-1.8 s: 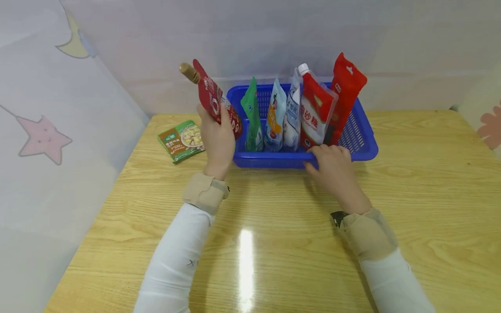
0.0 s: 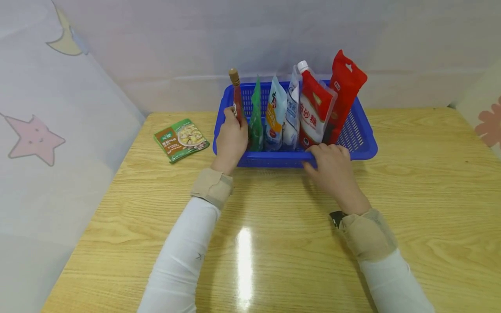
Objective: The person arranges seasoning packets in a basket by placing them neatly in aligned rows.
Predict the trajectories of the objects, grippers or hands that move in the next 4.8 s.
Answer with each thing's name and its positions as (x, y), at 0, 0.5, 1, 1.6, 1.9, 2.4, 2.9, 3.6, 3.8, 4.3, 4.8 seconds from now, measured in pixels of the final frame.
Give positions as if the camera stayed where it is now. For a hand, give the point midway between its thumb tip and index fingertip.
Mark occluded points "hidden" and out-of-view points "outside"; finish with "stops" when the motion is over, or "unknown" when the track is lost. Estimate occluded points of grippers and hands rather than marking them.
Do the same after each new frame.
dark red sauce pouch with gold cap: (240, 108) (249, 112) (248, 107) (242, 105) (245, 107) (241, 109) (248, 109) (258, 114) (257, 115) (248, 114) (245, 115)
left hand: (244, 111) (253, 120) (249, 122) (245, 118) (247, 122) (252, 124) (256, 120) (255, 132) (252, 131) (245, 127) (248, 128)

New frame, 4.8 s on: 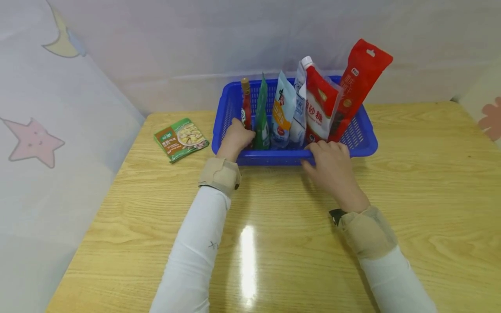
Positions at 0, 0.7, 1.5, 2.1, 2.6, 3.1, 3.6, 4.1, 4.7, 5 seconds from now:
green and brown soup mix packet: (182, 140) (182, 140) (182, 140) (182, 140) (182, 140) (180, 139) (181, 140) (180, 142) (179, 138) (175, 124)
left hand: (250, 127) (253, 120) (251, 126) (208, 119) (178, 138) (179, 147) (181, 151) (183, 153) (174, 147) (172, 137)

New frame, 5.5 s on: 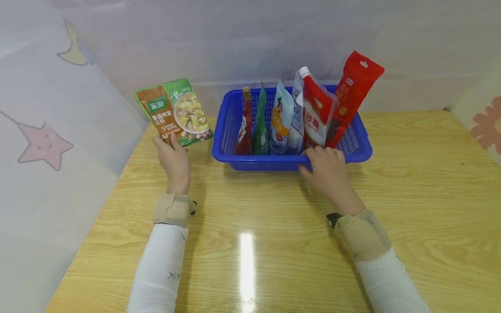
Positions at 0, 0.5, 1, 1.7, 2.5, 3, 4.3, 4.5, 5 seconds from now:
green and brown soup mix packet: (175, 114) (173, 107) (213, 109) (268, 128) (303, 145) (309, 151) (307, 157) stops
left hand: (172, 131) (172, 129) (206, 131) (252, 143) (279, 153) (284, 157) (281, 157) (280, 154) (273, 157)
right hand: (308, 162) (307, 163) (307, 163) (309, 149) (343, 124) (335, 131) stops

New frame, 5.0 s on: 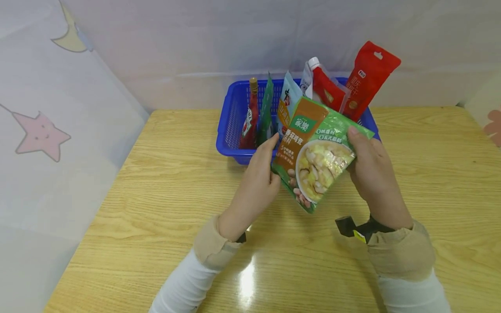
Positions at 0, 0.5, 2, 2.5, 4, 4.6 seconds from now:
green and brown soup mix packet: (319, 153) (321, 152) (314, 148) (310, 144) (295, 143) (302, 142)
left hand: (281, 153) (292, 161) (284, 157) (285, 160) (310, 165) (316, 166)

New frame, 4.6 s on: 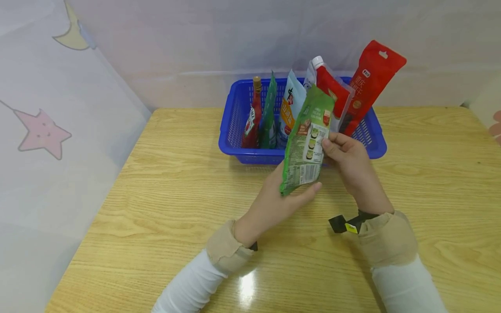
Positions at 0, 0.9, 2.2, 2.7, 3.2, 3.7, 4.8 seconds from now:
green and brown soup mix packet: (306, 142) (303, 151) (294, 148) (291, 146) (261, 123) (211, 104) (224, 106)
left hand: (320, 166) (308, 165) (294, 160) (291, 158) (266, 139) (222, 117) (230, 116)
right hand: (326, 139) (328, 139) (334, 148) (322, 156) (319, 157) stops

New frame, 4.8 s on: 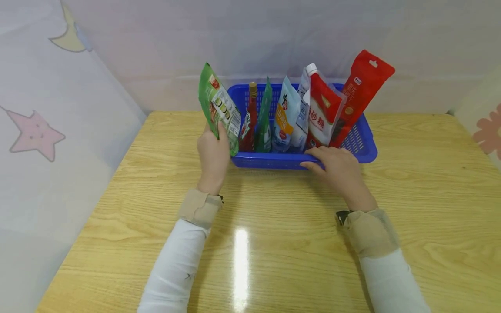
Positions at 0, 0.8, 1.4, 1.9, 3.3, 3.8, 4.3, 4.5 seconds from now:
green and brown soup mix packet: (220, 110) (232, 112) (246, 115) (249, 117) stops
left hand: (226, 120) (235, 119) (244, 126) (246, 131) (249, 127) stops

